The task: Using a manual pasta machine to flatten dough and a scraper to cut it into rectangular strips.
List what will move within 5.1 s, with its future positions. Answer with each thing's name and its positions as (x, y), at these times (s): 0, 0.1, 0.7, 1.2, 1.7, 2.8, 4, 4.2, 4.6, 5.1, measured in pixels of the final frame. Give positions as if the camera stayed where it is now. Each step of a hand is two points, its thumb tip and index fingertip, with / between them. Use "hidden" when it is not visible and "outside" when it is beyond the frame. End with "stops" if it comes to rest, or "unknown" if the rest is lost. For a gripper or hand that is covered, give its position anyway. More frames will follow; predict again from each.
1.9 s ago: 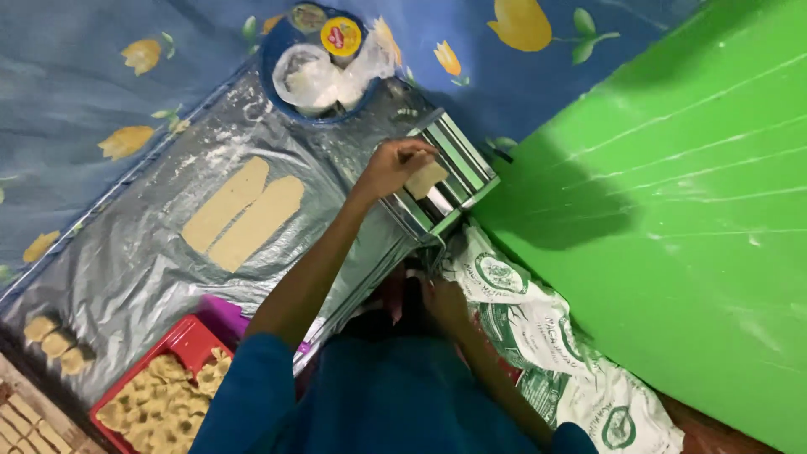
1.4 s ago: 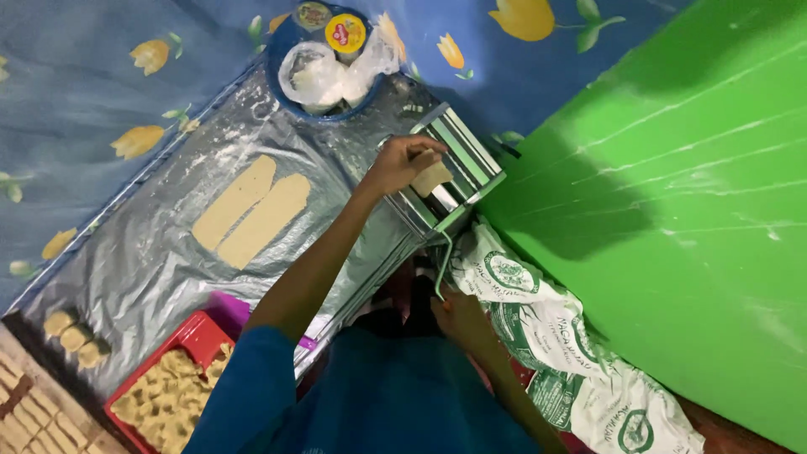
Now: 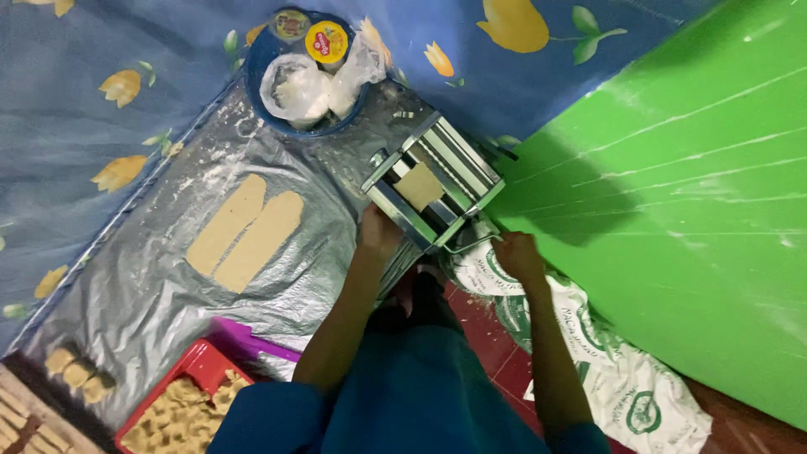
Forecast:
flattened dough sheet: (419, 187) (420, 186) (422, 182) (427, 179) (418, 184) (380, 217) (372, 225) (369, 229) (370, 254) (328, 240)
pasta machine crank with orange grip: (475, 242) (468, 245) (452, 252) (455, 267) (475, 248) (446, 266) (458, 242) (467, 236) stops
left hand: (389, 194)/(402, 187) (391, 191)/(404, 185) (394, 188)/(405, 186) (392, 191)/(393, 191) (382, 197)/(384, 197) (356, 225)/(359, 224) (348, 240)/(352, 233) (345, 248)/(345, 243) (343, 264)/(348, 256) (271, 273)/(279, 273)
right hand: (497, 238)/(499, 247) (483, 243)/(488, 251) (451, 283)/(445, 278) (431, 306)/(459, 326) (499, 273)/(522, 284) (418, 301)/(447, 322) (435, 283)/(457, 293) (451, 268)/(456, 265) (399, 243)/(370, 269) (333, 198)/(324, 201)

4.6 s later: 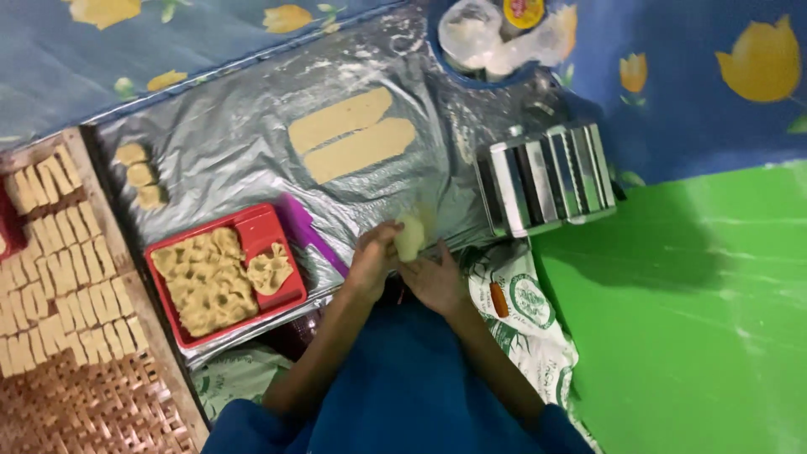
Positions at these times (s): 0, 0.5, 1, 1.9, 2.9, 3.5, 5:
flattened dough sheet: (412, 233) (373, 196) (373, 186) stops
purple plastic scraper: (310, 235) (310, 235) (310, 235) (310, 235) (310, 235) (310, 235) (325, 218)
left hand: (401, 228)/(406, 224) (328, 198)/(331, 202) (322, 188)/(321, 190) (326, 193)/(317, 191) (342, 206)/(330, 190) (273, 272)/(273, 260) (330, 227)/(316, 212)
right hand: (443, 238)/(403, 245) (414, 167)/(402, 164) (421, 167)/(419, 168) (419, 156)/(422, 148) (372, 206)/(361, 195) (309, 261)/(301, 236) (330, 233)/(340, 231)

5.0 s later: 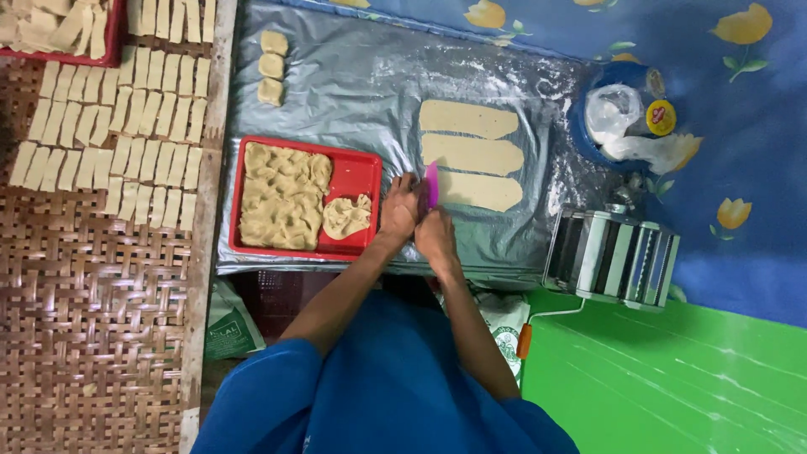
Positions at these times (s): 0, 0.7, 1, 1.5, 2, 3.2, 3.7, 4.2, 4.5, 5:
purple plastic scraper: (432, 199) (436, 231) (446, 252) (464, 244) (465, 247) (447, 204) (446, 200) (443, 196) (443, 196) (445, 202)
small dough scrap: (422, 185) (417, 189) (405, 190) (412, 199) (418, 207) hidden hidden hidden hidden hidden
left hand: (427, 209)/(423, 190) (425, 194)/(424, 191) (407, 192)/(408, 189) (437, 223)/(437, 215) (418, 211)/(420, 205) (400, 229)/(392, 215) (430, 210)/(439, 185) stops
right hand: (427, 214)/(430, 216) (429, 256)/(434, 255) (447, 259)/(443, 271) (462, 248)/(458, 259) (466, 254)/(459, 263) (447, 216)/(447, 222) (444, 213)/(447, 220) (433, 214)/(444, 216) (429, 209)/(438, 209) (433, 215)/(444, 225)

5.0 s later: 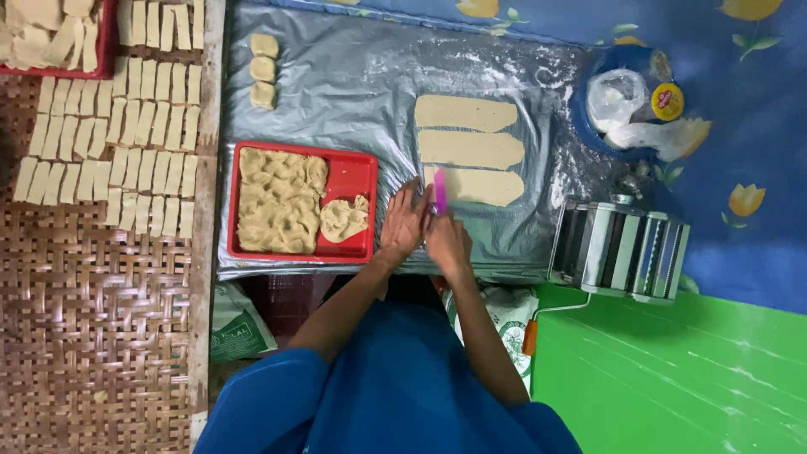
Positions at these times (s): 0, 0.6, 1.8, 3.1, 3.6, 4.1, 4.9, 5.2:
purple plastic scraper: (440, 202) (443, 209) (451, 192) (449, 196) (463, 198) (457, 194) (460, 216) (459, 220)
left hand: (429, 211)/(432, 185) (429, 209)/(429, 185) (448, 229)/(446, 191) (448, 229)/(446, 193) (447, 225)/(444, 191) (455, 219)/(458, 192) stops
right hand: (429, 215)/(440, 225) (433, 233)/(442, 232) (439, 220)/(452, 214) (435, 219)/(447, 211) (461, 211)/(460, 218) (450, 214)/(455, 215) (449, 241)/(459, 236) (452, 245)/(459, 243)

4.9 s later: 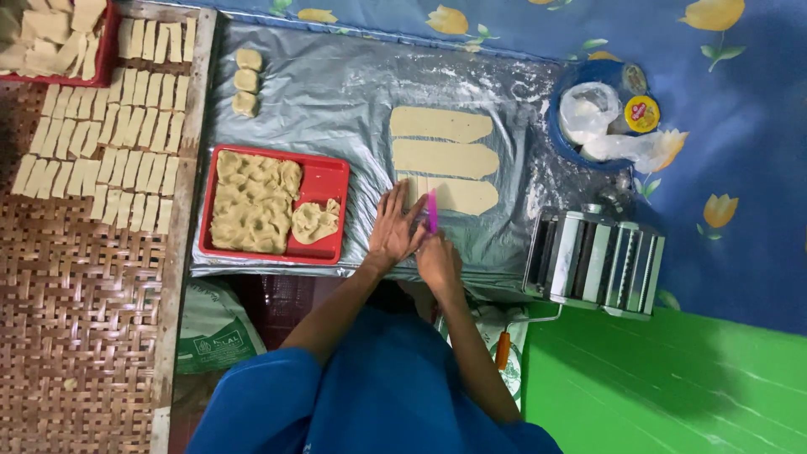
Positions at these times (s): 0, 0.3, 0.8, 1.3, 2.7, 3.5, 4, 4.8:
purple plastic scraper: (432, 222) (433, 225) (434, 201) (441, 203) (442, 213) (449, 203) stops
left hand: (426, 223)/(426, 197) (426, 223)/(426, 198) (424, 228)/(427, 196) (426, 230)/(431, 201) (433, 234)/(437, 204) (433, 243)/(440, 208) (435, 243)/(440, 208) (436, 242)/(428, 195)
right hand: (420, 245)/(432, 241) (424, 250)/(434, 250) (430, 216)/(434, 223) (438, 219)/(441, 224) (429, 232)/(439, 232) (445, 220)/(448, 225) (445, 221)/(450, 223) (438, 234)/(450, 230)

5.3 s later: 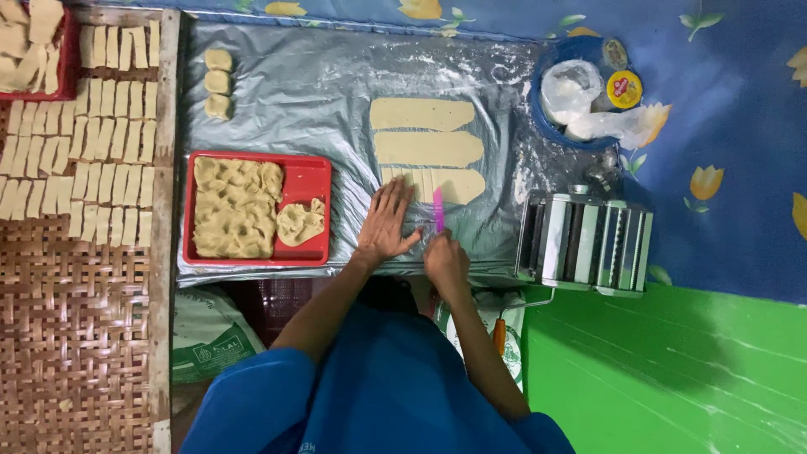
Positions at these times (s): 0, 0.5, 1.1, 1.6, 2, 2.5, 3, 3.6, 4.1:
purple plastic scraper: (439, 221) (445, 197) (443, 193) (443, 201) (447, 226) (446, 194) (453, 197) (453, 201) (455, 228)
left hand: (424, 232)/(412, 188) (418, 228)/(418, 196) (436, 222)/(438, 192) (439, 224)/(439, 192) (439, 224)/(437, 193) (441, 228)/(439, 193) (445, 236)/(445, 197) stops
right hand: (434, 243)/(440, 244) (441, 213)/(445, 217) (442, 209)/(444, 214) (439, 223)/(442, 224) (441, 246)/(447, 250) (443, 215)/(447, 221) (452, 210)/(454, 217) (445, 224)/(454, 221) (453, 247)/(459, 248)

